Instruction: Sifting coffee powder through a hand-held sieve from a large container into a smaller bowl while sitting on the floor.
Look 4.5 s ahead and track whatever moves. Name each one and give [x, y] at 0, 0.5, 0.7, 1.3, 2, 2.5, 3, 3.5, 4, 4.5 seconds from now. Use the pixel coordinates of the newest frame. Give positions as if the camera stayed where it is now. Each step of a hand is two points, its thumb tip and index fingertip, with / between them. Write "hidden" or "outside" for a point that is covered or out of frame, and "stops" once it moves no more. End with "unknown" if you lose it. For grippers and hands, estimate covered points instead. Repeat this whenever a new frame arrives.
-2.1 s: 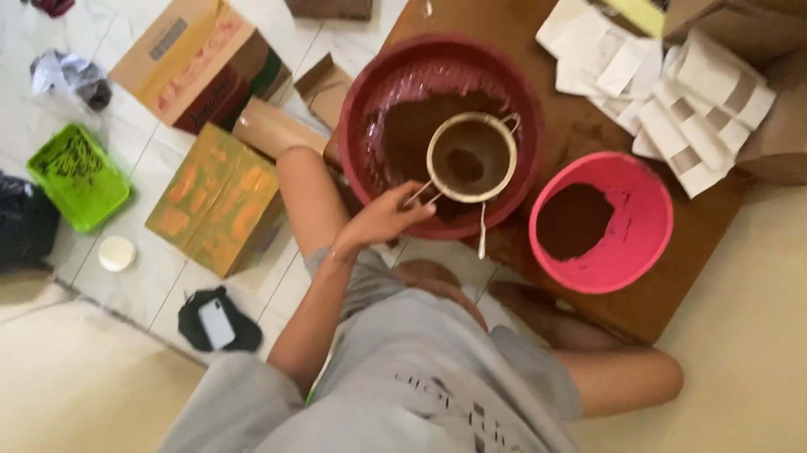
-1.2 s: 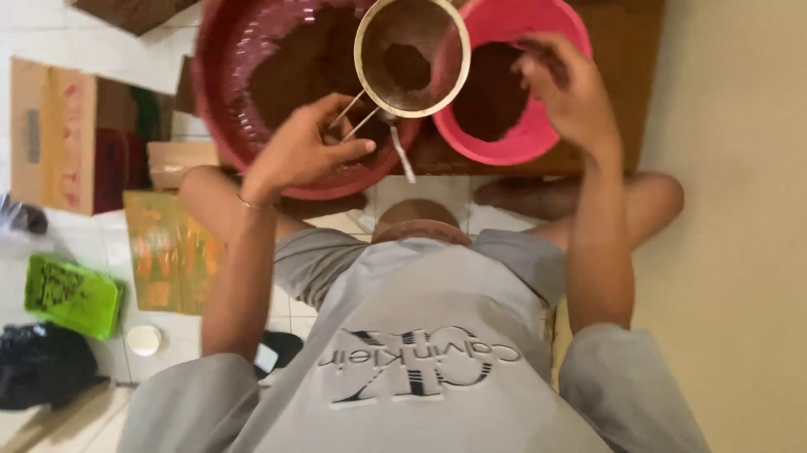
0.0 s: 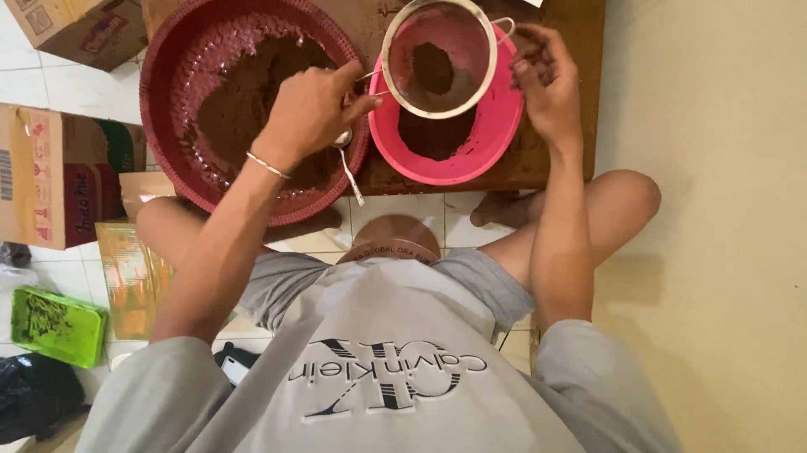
round metal sieve with wire handle: [439, 58] [449, 65] [443, 59] [440, 77] [431, 74] [438, 79] [454, 65] [452, 77] [449, 60] [455, 70]
left hand: [379, 103]/[354, 94] [375, 90]/[354, 71] [364, 84]/[349, 62] [355, 93]/[338, 73] [349, 91]/[339, 67] [356, 90]/[347, 67] [370, 86]/[359, 65] [370, 90]/[353, 70] [370, 87]/[353, 63] [374, 92]/[366, 68]
right hand: [511, 65]/[515, 29] [513, 67]/[525, 14] [516, 73]/[521, 15] [498, 81]/[506, 29] [492, 87]/[496, 33] [497, 86]/[502, 28] [515, 88]/[514, 27] [507, 84]/[514, 26] [517, 87]/[518, 28] [514, 85]/[516, 29]

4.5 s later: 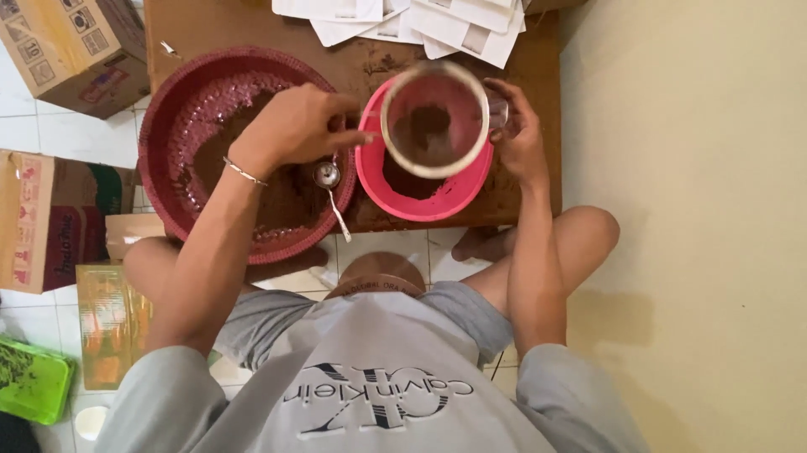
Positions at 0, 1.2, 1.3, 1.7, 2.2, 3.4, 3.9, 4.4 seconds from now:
round metal sieve with wire handle: [435, 120] [439, 115] [438, 113] [437, 117] [430, 132] [424, 138] [426, 139] [422, 124]

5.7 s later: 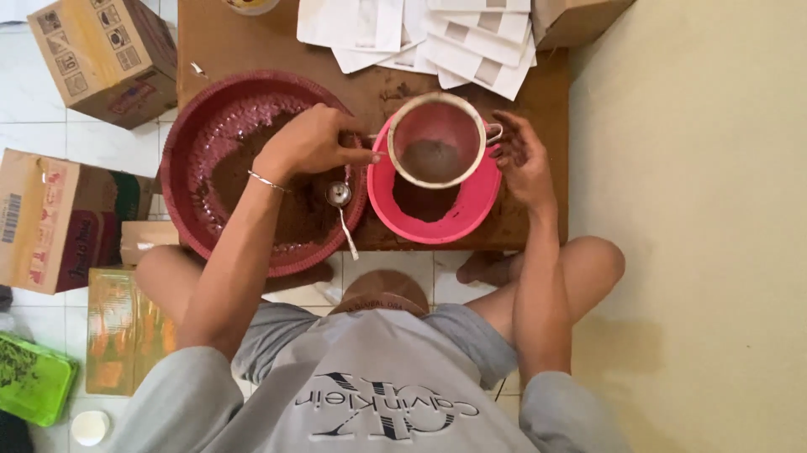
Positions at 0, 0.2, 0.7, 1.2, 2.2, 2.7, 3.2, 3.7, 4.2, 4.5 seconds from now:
round metal sieve with wire handle: [436, 141] [430, 135] [427, 132] [353, 123] [243, 163] [253, 166] [258, 167] [244, 161] [260, 167] [288, 159]
small metal spoon: [342, 218] [342, 218] [342, 218] [342, 218] [357, 184] [363, 147] [369, 109] [360, 198] [337, 188] [279, 171]
left hand: [370, 166]/[363, 155] [368, 164]/[352, 153] [363, 158]/[350, 149] [307, 186]/[298, 173] [260, 228]/[262, 225] [256, 234]/[258, 227] [263, 239]/[265, 229] [259, 235]/[258, 225] [279, 238]/[274, 224] [298, 236]/[293, 220]
right hand: [499, 163]/[497, 108] [498, 162]/[496, 108] [497, 156]/[493, 102] [482, 165]/[498, 131] [371, 208]/[376, 225] [359, 122]/[364, 118] [407, 121]/[416, 125] [382, 211]/[385, 214] [368, 214]/[359, 204] [320, 204]/[305, 187]

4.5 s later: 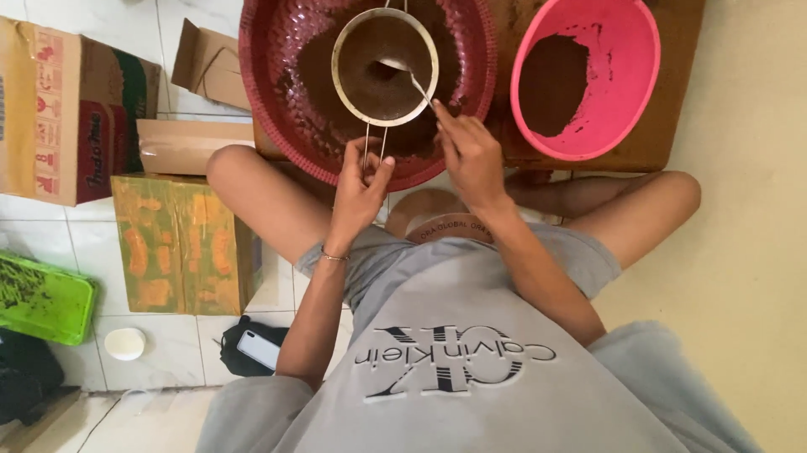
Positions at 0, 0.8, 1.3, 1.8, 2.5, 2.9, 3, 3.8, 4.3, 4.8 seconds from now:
round metal sieve with wire handle: [385, 67] [326, 71] [339, 75] [350, 78] [358, 74] [336, 63] [348, 66] [357, 78] [349, 75] [326, 65]
small metal spoon: [411, 78] [454, 17] [444, 137] [454, 85] [447, 93] [440, 107] [442, 107] [350, 93] [353, 87] [360, 114]
left hand: [387, 163]/[377, 144] [339, 164]/[332, 149] [344, 163]/[339, 147] [353, 166]/[345, 151] [355, 163]/[345, 145] [337, 150]/[337, 140] [333, 149]/[339, 144] [348, 166]/[348, 160] [339, 165]/[338, 158] [235, 72]/[235, 106]
right hand: [444, 125]/[434, 103] [460, 42]/[468, 42] [461, 158]/[457, 158] [479, 133]/[463, 111] [471, 129]/[457, 117] [465, 136]/[452, 126] [466, 136]/[453, 127] [385, 131]/[365, 110] [397, 129]/[378, 108] [332, 72]/[312, 46]

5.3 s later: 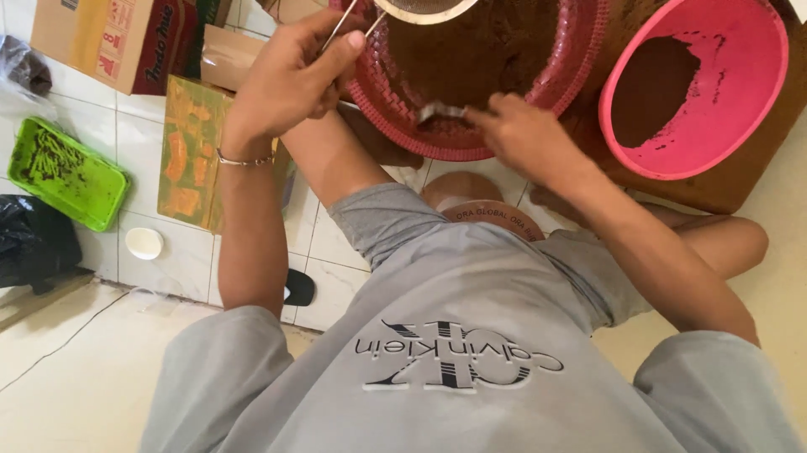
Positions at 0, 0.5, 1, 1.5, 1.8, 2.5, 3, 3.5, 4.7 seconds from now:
round metal sieve with wire handle: [422, 5] [419, 11] [421, 21] [438, 30] [463, 43] [460, 48] [433, 35] [408, 60] [436, 49]
small metal spoon: [451, 112] [412, 68] [440, 100] [468, 131] [479, 112] [448, 116] [542, 81] hidden [541, 88]
left hand: [355, 41]/[372, 30] [353, 62]/[370, 47] [358, 74]/[371, 58] [377, 87]/[386, 70] [401, 110]/[412, 93] [404, 127]/[414, 115] [390, 126]/[400, 112] [379, 152]/[385, 137] [403, 145]/[406, 129]
right hand: [486, 127]/[467, 101] [454, 95]/[434, 64] [447, 63]/[443, 37] [500, 149]/[488, 124] [514, 138]/[496, 114] [482, 140]/[458, 116] [568, 121]/[550, 100] [562, 30]/[556, 5] [548, 132]/[544, 107]

